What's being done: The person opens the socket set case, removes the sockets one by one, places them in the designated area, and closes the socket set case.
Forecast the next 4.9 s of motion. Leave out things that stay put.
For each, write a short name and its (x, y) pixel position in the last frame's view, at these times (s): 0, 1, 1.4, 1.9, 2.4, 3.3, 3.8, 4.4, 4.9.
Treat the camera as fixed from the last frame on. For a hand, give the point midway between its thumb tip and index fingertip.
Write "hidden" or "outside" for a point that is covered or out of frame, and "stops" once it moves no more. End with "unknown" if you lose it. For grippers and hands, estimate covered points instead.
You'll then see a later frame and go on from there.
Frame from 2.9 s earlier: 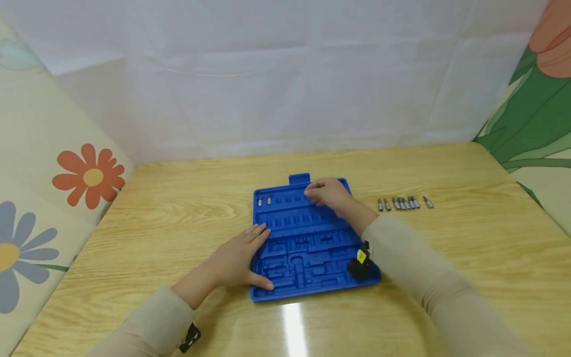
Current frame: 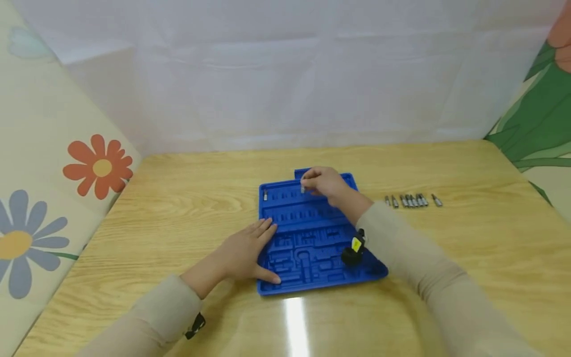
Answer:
small silver bit socket: (302, 187) (420, 185) (445, 191) (443, 201) stops
right hand: (283, 180) (397, 177) (422, 183) (419, 191) (418, 193) (406, 184) (339, 187) (277, 190) (249, 190)

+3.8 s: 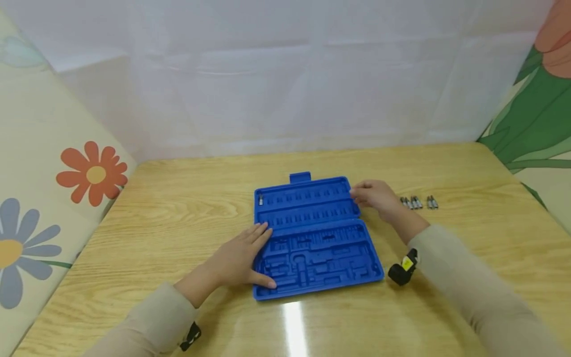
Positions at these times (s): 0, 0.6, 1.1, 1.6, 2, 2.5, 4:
small silver bit socket: (260, 200) (260, 200) (260, 200) (260, 202) (260, 203) (260, 201) (365, 177)
right hand: (332, 190) (270, 194) (243, 194) (242, 203) (243, 195) (240, 196) (344, 168)

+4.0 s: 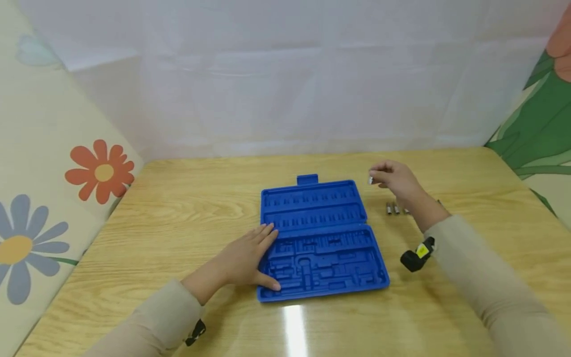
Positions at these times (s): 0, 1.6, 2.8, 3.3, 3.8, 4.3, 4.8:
blue plastic socket set case: (319, 238) (319, 238) (319, 238) (319, 238) (319, 238) (310, 231) (310, 237)
small silver bit socket: (370, 179) (448, 207) stops
right hand: (350, 171) (425, 199) (414, 193) (354, 189) (335, 191) (339, 179) (341, 192)

